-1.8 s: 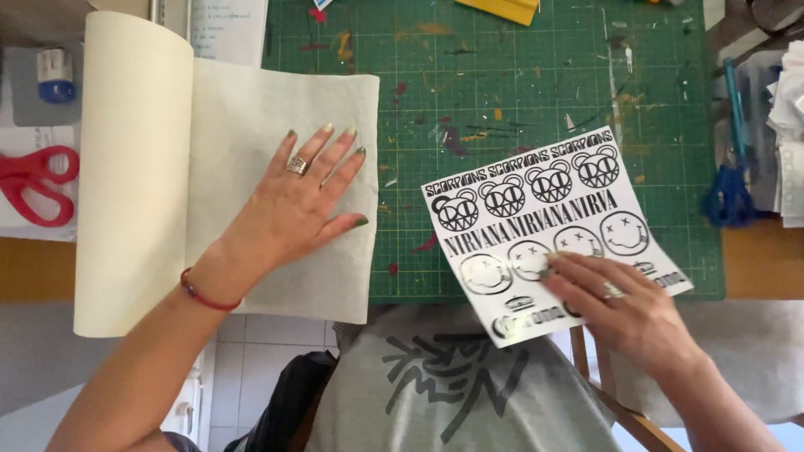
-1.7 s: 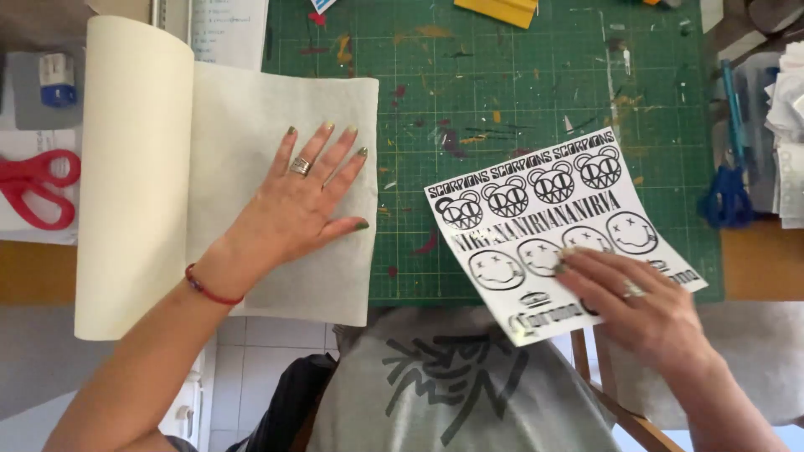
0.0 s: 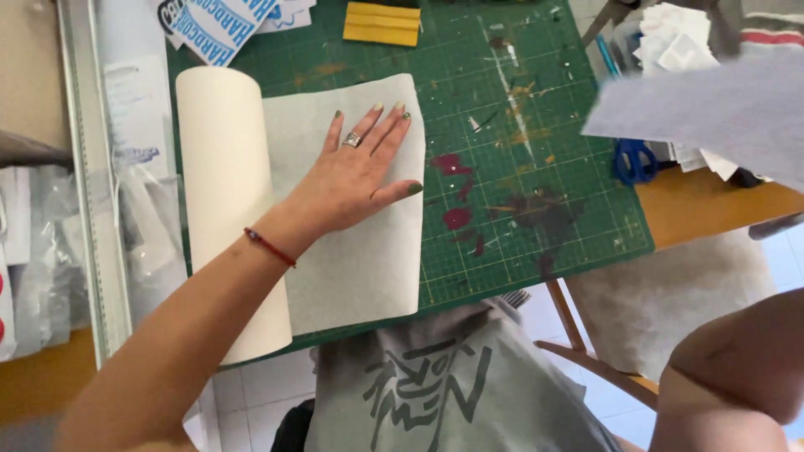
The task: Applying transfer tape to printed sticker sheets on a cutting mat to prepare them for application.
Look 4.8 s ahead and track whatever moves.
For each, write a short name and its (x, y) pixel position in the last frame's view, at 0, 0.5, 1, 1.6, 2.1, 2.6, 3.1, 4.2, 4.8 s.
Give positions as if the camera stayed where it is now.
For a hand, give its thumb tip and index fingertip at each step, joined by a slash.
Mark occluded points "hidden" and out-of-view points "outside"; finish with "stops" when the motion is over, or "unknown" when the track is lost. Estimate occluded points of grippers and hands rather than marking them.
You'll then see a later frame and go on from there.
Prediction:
roll of transfer tape: (232, 213) (226, 217) (221, 214) (228, 211) (231, 209) (229, 210) (253, 205) (375, 182) (379, 177)
Scorpions, Nirvana and Corona sticker sheet: hidden hidden (373, 33) (390, 35) stops
left hand: (423, 189)/(409, 123) (345, 178)/(339, 129) (268, 182)/(258, 138) (281, 182)/(275, 149) (288, 184)/(273, 161) (290, 184)/(275, 164) (314, 182)/(305, 136) (443, 161)/(399, 176) (433, 179)/(404, 181)

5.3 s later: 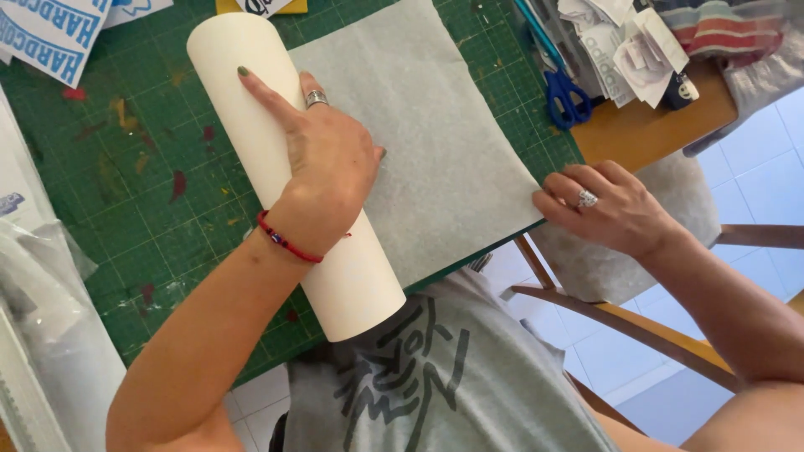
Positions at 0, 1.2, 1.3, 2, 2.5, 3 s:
roll of transfer tape: (295, 178) (208, 223) (216, 222) (131, 263) (131, 266) (60, 297)
left hand: (375, 146)/(326, 177) (229, 175)/(229, 154) (290, 164)/(250, 135) (148, 274)/(130, 203) (283, 196)/(212, 126) (129, 261)/(59, 193)
right hand: (552, 185)/(543, 192) (395, 74)/(417, 15) (393, 76)/(417, 16) (390, 78)/(410, 18) (393, 78)/(417, 17) (398, 75)/(417, 12)

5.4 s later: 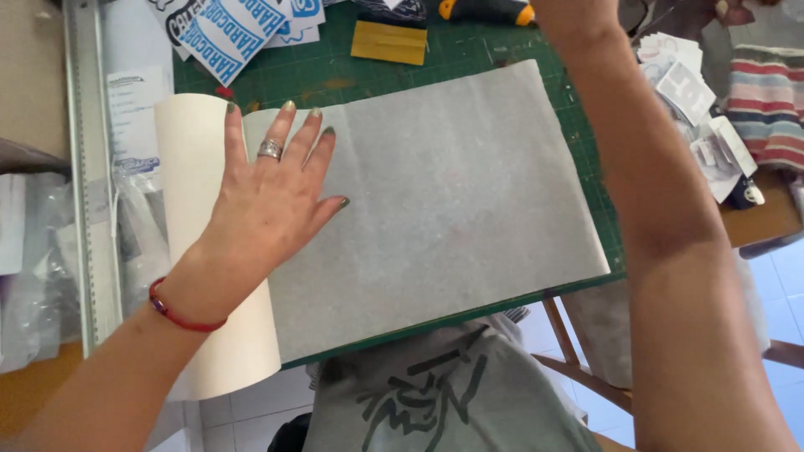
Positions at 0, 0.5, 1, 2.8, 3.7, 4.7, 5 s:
roll of transfer tape: (216, 249) (239, 244) (239, 244) (239, 244) (223, 250) (201, 251) (201, 251)
Scorpions, Nirvana and Corona sticker sheet: hidden (503, 107) (483, 171) (422, 33) (412, 44) (465, 66) (466, 132)
left hand: (342, 195)/(328, 129) (425, 126)/(433, 134) (412, 160)/(414, 177) outside (327, 19)/outside (390, 78)/(401, 47) (383, 140)/(384, 101)

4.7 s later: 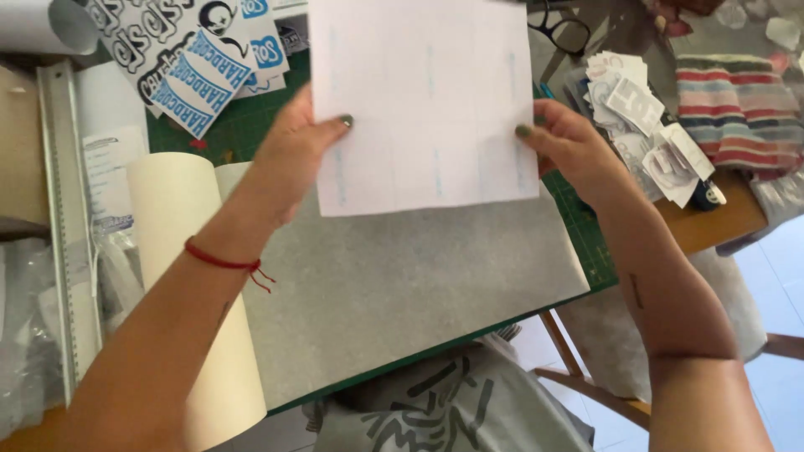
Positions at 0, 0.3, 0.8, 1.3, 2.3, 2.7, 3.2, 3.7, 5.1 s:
Scorpions, Nirvana and Corona sticker sheet: (425, 98) (433, 159) (411, 208) (435, 188) (446, 186) (442, 191) (444, 180) stops
left hand: (349, 119)/(359, 88) (351, 176)/(350, 138) (320, 216)/(323, 192) (344, 185)/(351, 171) (359, 191)/(362, 182) (347, 177)/(349, 204) (351, 163)/(337, 201) stops
right hand: (523, 129)/(512, 116) (514, 160)/(507, 125) (510, 192)/(496, 178) (523, 148)/(524, 160) (530, 146)/(534, 157) (527, 152)/(533, 165) (529, 147)/(538, 157) stops

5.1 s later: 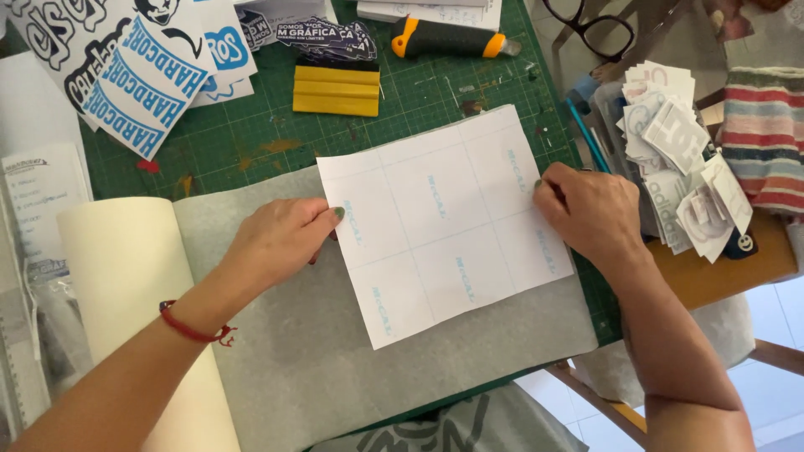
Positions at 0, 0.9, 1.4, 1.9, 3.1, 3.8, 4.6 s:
roll of transfer tape: (148, 339) (148, 339) (148, 339) (148, 339) (188, 329) (190, 326) (193, 338)
Scorpions, Nirvana and Corona sticker sheet: (445, 223) (445, 219) (445, 219) (450, 219) (446, 244) (454, 227) (444, 246)
blue Hardcore sticker sheet: (144, 88) (144, 88) (144, 88) (144, 88) (144, 88) (144, 88) (132, 102)
left hand: (338, 210)/(321, 254) (334, 208)/(312, 241) (336, 207)/(316, 241) (343, 209)/(314, 237) (252, 277)/(238, 254) (256, 279)/(236, 270) (254, 289)/(245, 276)
right hand: (542, 183)/(550, 194) (547, 182)/(553, 193) (543, 184)/(551, 193) (541, 184)/(556, 200) (388, 252)/(393, 190) (486, 200)/(517, 144) (200, 105)/(117, 71)

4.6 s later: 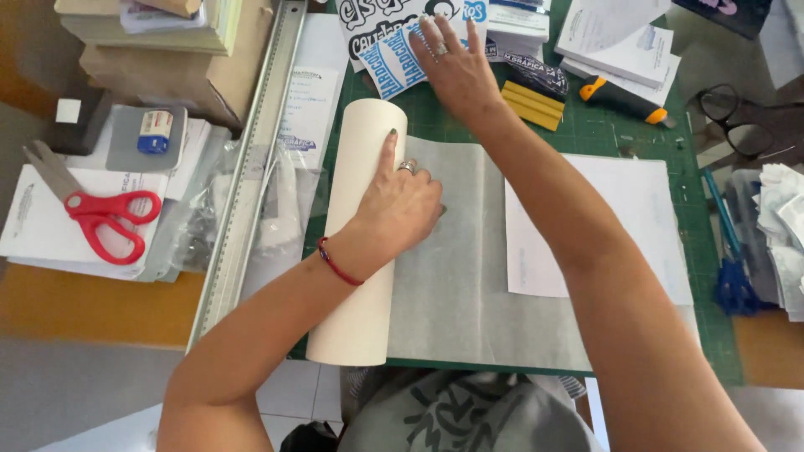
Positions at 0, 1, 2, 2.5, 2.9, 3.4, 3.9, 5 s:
black Callejeros lettering sticker sheet: (383, 18) (376, 28) (460, 102) (522, 156) (466, 192) (457, 212) (454, 218) (452, 227)
blue Hardcore sticker sheet: (402, 58) (507, 23) hidden hidden hidden hidden hidden hidden
left hand: (440, 203)/(428, 197) (447, 207)/(429, 197) (456, 192)/(454, 153) (469, 119)/(476, 99) (433, 145)/(427, 144) (417, 123)/(427, 105) (417, 121)/(423, 118) (409, 137)/(423, 133)
right hand: (436, 78)/(411, 35) (408, 48)/(395, 6) unknown

